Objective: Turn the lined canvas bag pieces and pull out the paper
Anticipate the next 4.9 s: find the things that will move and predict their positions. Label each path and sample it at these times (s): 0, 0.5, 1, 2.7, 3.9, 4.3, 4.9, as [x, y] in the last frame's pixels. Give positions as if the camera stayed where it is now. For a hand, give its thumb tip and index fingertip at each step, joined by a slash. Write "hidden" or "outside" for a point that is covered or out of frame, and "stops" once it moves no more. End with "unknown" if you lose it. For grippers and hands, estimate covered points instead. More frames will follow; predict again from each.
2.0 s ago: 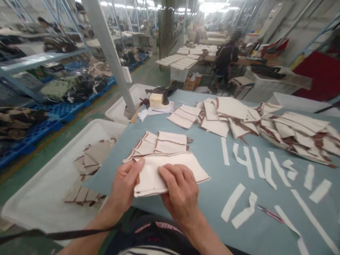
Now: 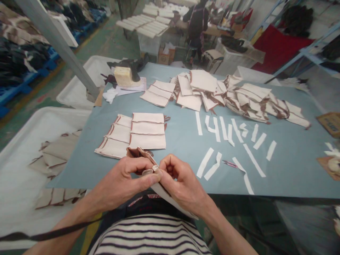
cream canvas bag with brown lining: [157, 181] [151, 169] [148, 188] [183, 162] hidden [172, 153] [160, 177]
white paper strip: [199, 123] [199, 123] [199, 123] [199, 123] [193, 124] [177, 124] [171, 168]
left hand: [158, 172]/[148, 186] [153, 170]/[155, 182] [144, 157]/[139, 174] unknown
right hand: [152, 170]/[161, 177] [156, 174]/[159, 174] [134, 177]/[152, 178] [185, 177]/[192, 179] [193, 121]/[194, 122] [188, 129]/[186, 134] [192, 165]/[184, 161]

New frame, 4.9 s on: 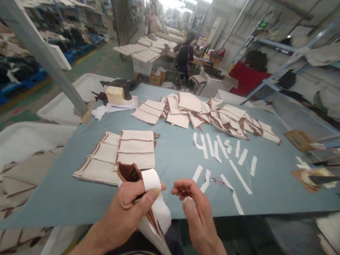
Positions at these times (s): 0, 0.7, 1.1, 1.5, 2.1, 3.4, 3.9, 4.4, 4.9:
cream canvas bag with brown lining: [143, 212] [139, 242] [142, 253] [143, 247] [145, 234] [141, 215] [139, 207] [135, 193] [135, 192]
white paper strip: [157, 198] [148, 210] [155, 212] [169, 227] [169, 228] [159, 203] [157, 197] [153, 196] [144, 199]
left hand: [158, 189]/[165, 196] [155, 215]/[144, 247] [151, 222]/[150, 231] [142, 225]/[139, 238] [145, 219]/[154, 221] [141, 196]/[151, 194] [140, 191]/[148, 191] [139, 188]/[139, 198] [135, 188]/[136, 199]
right hand: [177, 196]/[170, 189] [145, 203]/[143, 213] [155, 196]/[151, 206] [172, 190]/[171, 202] [157, 214]/[152, 217] [148, 187]/[148, 198] [148, 182]/[147, 190] [144, 185]/[145, 193] [137, 185]/[144, 188]

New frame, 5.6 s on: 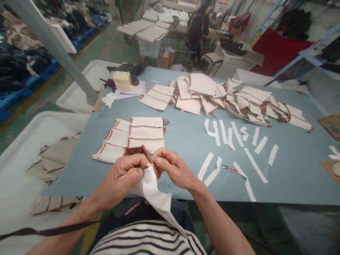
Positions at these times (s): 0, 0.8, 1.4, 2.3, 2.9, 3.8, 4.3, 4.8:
cream canvas bag with brown lining: [144, 184] [142, 204] [150, 216] [148, 203] [152, 202] [154, 210] [164, 224] [149, 204]
white paper strip: [154, 191] [148, 215] [137, 229] [155, 216] [152, 224] [146, 231] [146, 232] [146, 201]
left hand: [145, 170]/[149, 181] [138, 181]/[144, 187] [137, 195]/[149, 199] [144, 180]/[136, 193] [146, 192]/[142, 202] [152, 193]/[137, 206] [150, 197]/[136, 194] [150, 169]/[138, 180]
right hand: [152, 162]/[157, 167] [149, 187]/[158, 190] [148, 197]/[148, 195] [169, 189]/[164, 195] [167, 194]/[161, 202] [161, 193]/[163, 204] [144, 192]/[168, 189] [159, 160]/[156, 162]

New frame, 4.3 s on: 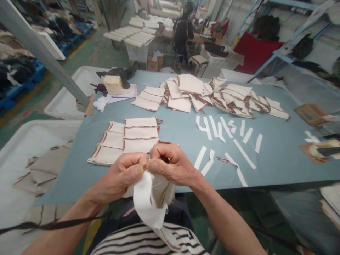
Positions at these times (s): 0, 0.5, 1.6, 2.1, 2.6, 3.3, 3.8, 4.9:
cream canvas bag with brown lining: [158, 193] [145, 182] hidden [147, 194] [142, 166] [148, 185] [147, 181] [137, 201]
white paper strip: [143, 200] [142, 181] hidden hidden [121, 181] [125, 204] hidden hidden
left hand: [144, 168]/[133, 177] [144, 153]/[134, 166] unknown
right hand: [138, 166]/[161, 170] [151, 144]/[148, 147] [160, 172]/[158, 173] [134, 172]/[131, 183] [162, 151]/[165, 155] [161, 154]/[166, 157] [153, 162]/[159, 160] [136, 165]/[144, 164]

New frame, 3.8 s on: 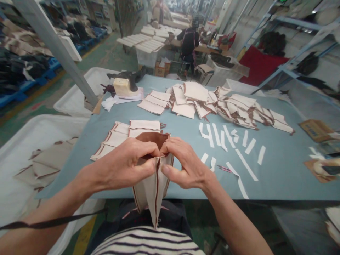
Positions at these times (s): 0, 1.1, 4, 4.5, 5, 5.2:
cream canvas bag with brown lining: [152, 183] [143, 201] [163, 139] [170, 167] [156, 176] [158, 180]
white paper strip: [202, 132] [202, 132] [192, 131] [172, 137] [165, 156] [165, 161]
left hand: [153, 159]/[154, 169] [148, 169]/[136, 175] [161, 137]/[162, 133] [171, 142]/[173, 142] [162, 153]/[162, 166] [162, 158]/[160, 175]
right hand: [159, 165]/[165, 163] [144, 166]/[151, 165] [187, 131]/[187, 136] [174, 142]/[169, 151] [172, 170]/[172, 189] [176, 173]/[179, 191]

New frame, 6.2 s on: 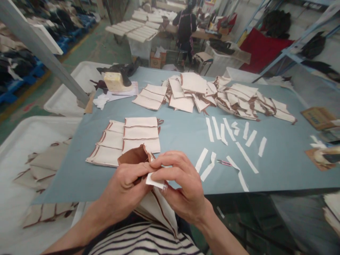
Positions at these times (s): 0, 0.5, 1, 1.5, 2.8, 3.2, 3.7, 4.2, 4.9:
cream canvas bag with brown lining: [151, 200] [149, 192] [153, 183] [150, 174] [145, 177] [144, 175] [131, 180] [136, 170] [135, 156]
white paper strip: [156, 181] [152, 178] [154, 169] [163, 148] [157, 162] [161, 167] [144, 182] [167, 160] [173, 153]
left hand: [156, 173]/[162, 188] [154, 170]/[166, 176] [154, 166]/[168, 170] [153, 158]/[153, 157] [150, 159]/[147, 170] [138, 148]/[136, 164] [134, 166]/[129, 175] [135, 152]/[135, 157] [128, 144]/[128, 148]
right hand: [154, 177]/[148, 182] [154, 175]/[146, 180] [154, 164]/[151, 166] [163, 142]/[165, 150] [151, 159]/[154, 166] [155, 160]/[161, 168] [141, 178]/[146, 186] [163, 155]/[168, 165] [174, 143]/[174, 151]

